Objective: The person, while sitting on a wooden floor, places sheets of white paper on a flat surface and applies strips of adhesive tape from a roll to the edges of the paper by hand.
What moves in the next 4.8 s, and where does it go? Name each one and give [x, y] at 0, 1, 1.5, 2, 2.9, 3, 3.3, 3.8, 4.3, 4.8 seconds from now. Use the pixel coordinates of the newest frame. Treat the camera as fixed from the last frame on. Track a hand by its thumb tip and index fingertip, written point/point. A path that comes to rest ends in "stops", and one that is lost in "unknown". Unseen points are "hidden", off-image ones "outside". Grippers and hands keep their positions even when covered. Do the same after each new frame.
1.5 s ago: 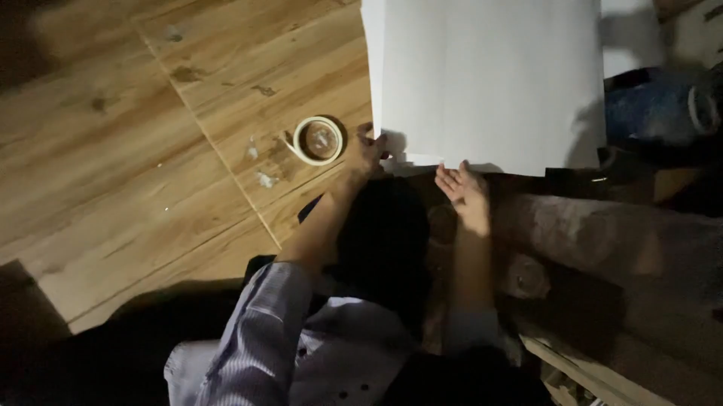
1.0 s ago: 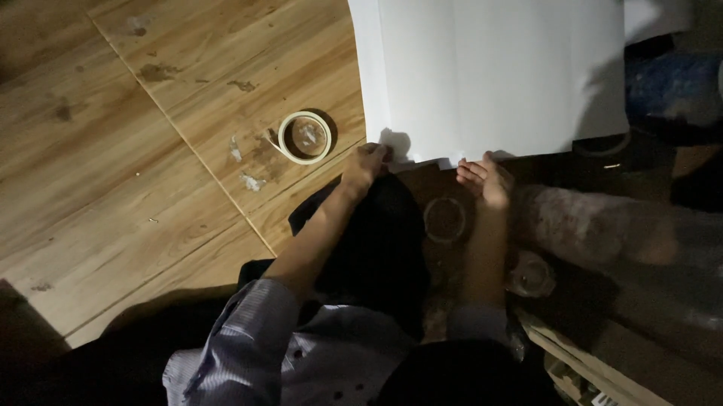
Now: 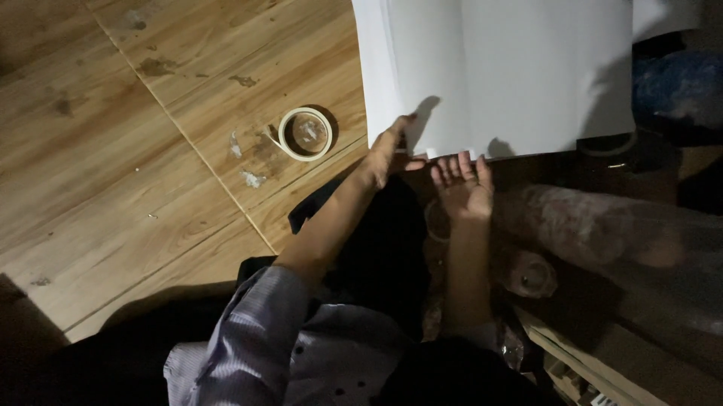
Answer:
bunch of white paper sheets: [503, 68] [401, 88] [404, 79] [198, 139] [91, 212] [56, 189] [34, 159] [64, 181] [151, 175] [143, 179]
left hand: [415, 112]/[415, 128] [307, 164]/[299, 149] [214, 139]/[245, 118] [22, 331]/[32, 318] [65, 351]/[76, 340] [26, 378]/[66, 319] [122, 349]/[198, 287] outside/[8, 321] [18, 314]/[17, 311] [18, 336]/[23, 324]
right hand: [481, 156]/[461, 156] [542, 191]/[517, 184] [510, 163]/[511, 171] [320, 116]/[346, 95] [147, 365]/[111, 346] [141, 296]/[129, 299] [94, 237]/[115, 233] [145, 282]/[175, 268] [269, 217]/[281, 205] [228, 247]/[261, 235]

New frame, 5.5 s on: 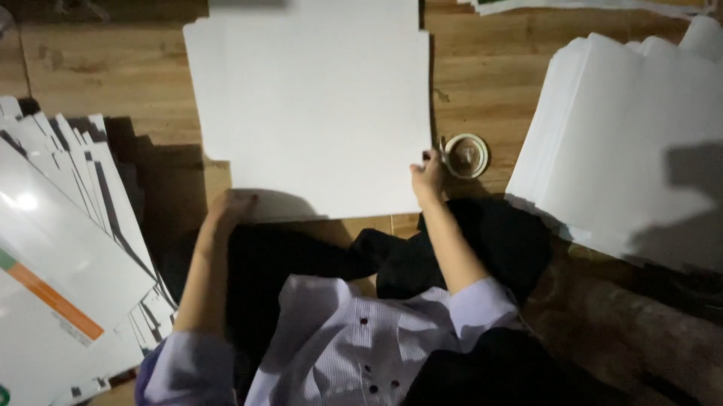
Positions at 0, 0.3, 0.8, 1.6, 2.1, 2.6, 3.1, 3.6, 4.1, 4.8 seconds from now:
bunch of white paper sheets: [316, 99] [328, 96] [325, 95] [303, 82] stops
bunch of white paper sheets: [642, 147] [642, 147] [642, 147] [642, 147] [655, 160] [666, 164] [644, 175] [599, 169] [649, 158] outside
left hand: [255, 193]/[249, 200] [266, 193]/[243, 186] [276, 201]/[247, 184] [289, 196]/[249, 177] [292, 190]/[254, 166] [586, 167]/[573, 183] [639, 175]/[609, 169] [571, 168]/[554, 164] [661, 187]/[655, 185] [715, 240]/outside
right hand: [414, 164]/[428, 150] [426, 156]/[447, 135] [421, 135]/[439, 115] [578, 206]/[568, 175] [565, 210]/[588, 194] [636, 202]/[649, 189] [658, 268]/[624, 246] [665, 248]/[639, 245] [659, 202]/[640, 202] [643, 219]/[632, 221]

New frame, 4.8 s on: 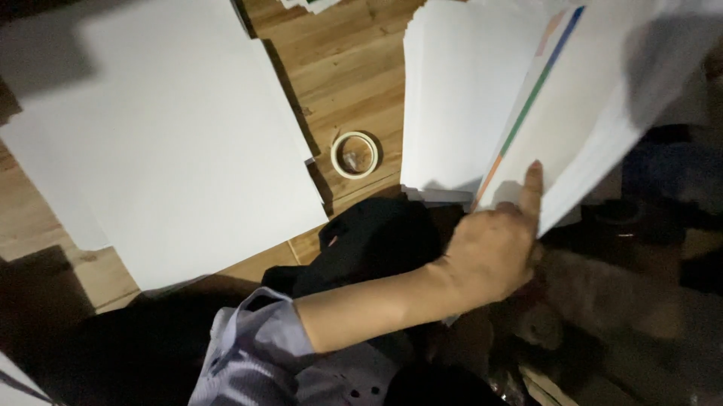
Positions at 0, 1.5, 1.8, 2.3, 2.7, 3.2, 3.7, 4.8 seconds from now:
roll of adhesive tape: [355, 155] [355, 155] [355, 155] [355, 155] [355, 155] [355, 155] [359, 150] [208, 301]
bunch of white paper sheets: [587, 113] [150, 140] [152, 147] [168, 158] [176, 167] [173, 165] [190, 192] [190, 192]
white sheet with orange and green stripe: hidden [155, 140] [155, 147] [169, 157] [178, 165] [174, 164] [190, 192] [190, 192]
left hand: [533, 248]/[528, 169] [233, 257]/[235, 251] [248, 243]/[260, 249] [109, 266]/[70, 271] [132, 249]/[127, 257] [130, 254]/[116, 264] [214, 304]/[196, 290] [164, 301]/[154, 301]
right hand: [521, 198]/[518, 198] [235, 55]/[246, 46] [241, 72]/[256, 50] [318, 183]/[328, 174] [310, 187]/[317, 189] [308, 192]/[317, 184] [331, 164]/[348, 148] [188, 291]/[192, 283]

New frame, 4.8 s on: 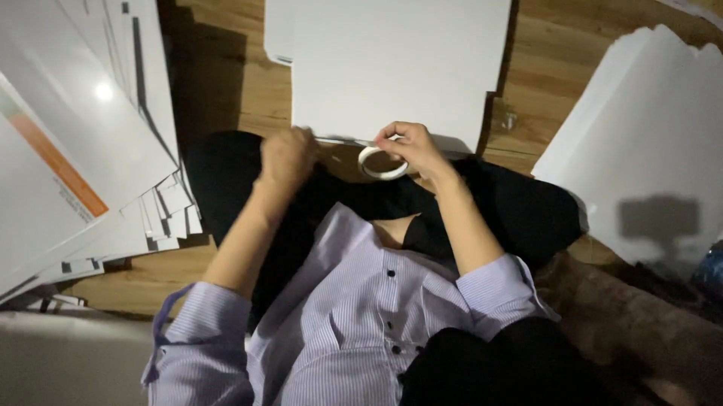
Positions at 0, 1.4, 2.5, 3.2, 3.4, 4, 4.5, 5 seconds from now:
roll of adhesive tape: [383, 161] [368, 160] [328, 153] [326, 153] [326, 154] [339, 158] [331, 147] [321, 129]
left hand: [309, 147]/[302, 142] [265, 132]/[273, 130] [256, 126]/[279, 123] [275, 126]/[280, 120] [298, 133]/[284, 124] [295, 133]/[290, 128] [297, 98]/[284, 107] [303, 91]/[292, 79]
right hand: [377, 142]/[378, 139] [355, 147]/[360, 142] [312, 129]/[312, 133] [313, 128]/[311, 131] [316, 131]/[312, 131] [321, 137]/[324, 139] [319, 124]/[319, 125] [322, 106]/[324, 109]

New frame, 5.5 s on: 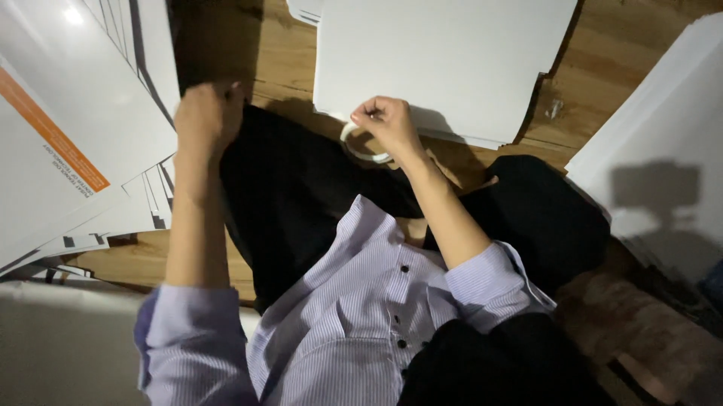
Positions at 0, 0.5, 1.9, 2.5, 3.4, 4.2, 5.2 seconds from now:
roll of adhesive tape: [367, 140] [357, 129] [356, 132] [422, 138] [544, 167] [532, 169] [527, 162]
left hand: [225, 89]/[228, 102] [233, 92]/[243, 88] [326, 97]/[309, 84] [328, 99]/[312, 88] [335, 103]/[317, 90] [336, 105]/[321, 91] [416, 137]/[366, 102]
right hand: [350, 121]/[353, 116] [341, 96]/[342, 98] [347, 96]/[343, 99] [402, 112]/[406, 109] [534, 142]/[535, 141] [528, 142]/[530, 141] [527, 137]/[526, 139]

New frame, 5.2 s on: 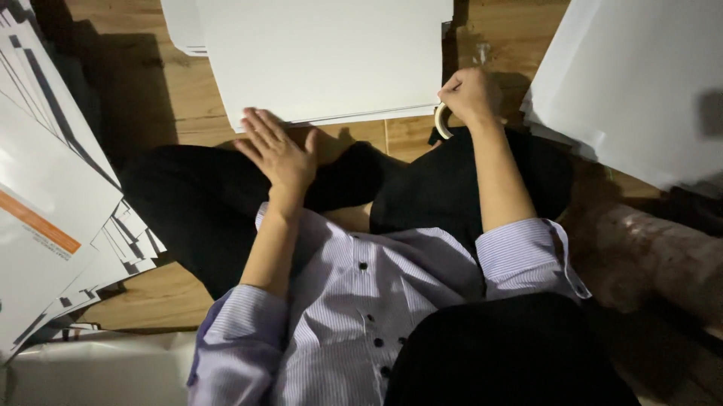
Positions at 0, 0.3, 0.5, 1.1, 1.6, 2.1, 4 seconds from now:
roll of adhesive tape: [451, 120] [449, 122] [457, 117] [489, 86] [472, 130] [467, 134] [272, 146]
white sheet with orange and green stripe: [319, 43] [319, 43] [319, 43] [319, 43] [315, 5] outside outside
left hand: [318, 129]/[258, 110] [341, 130]/[346, 87] [429, 134]/[443, 101] [443, 125]/[434, 101] [254, 91]/[210, 84] [220, 85]/[210, 95] unknown
right hand: [442, 95]/[441, 97] [440, 94]/[440, 95] [446, 95]/[444, 90] [430, 94]/[436, 88] [397, 110]/[435, 80] [393, 123]/[432, 81] [247, 125]/[244, 125]

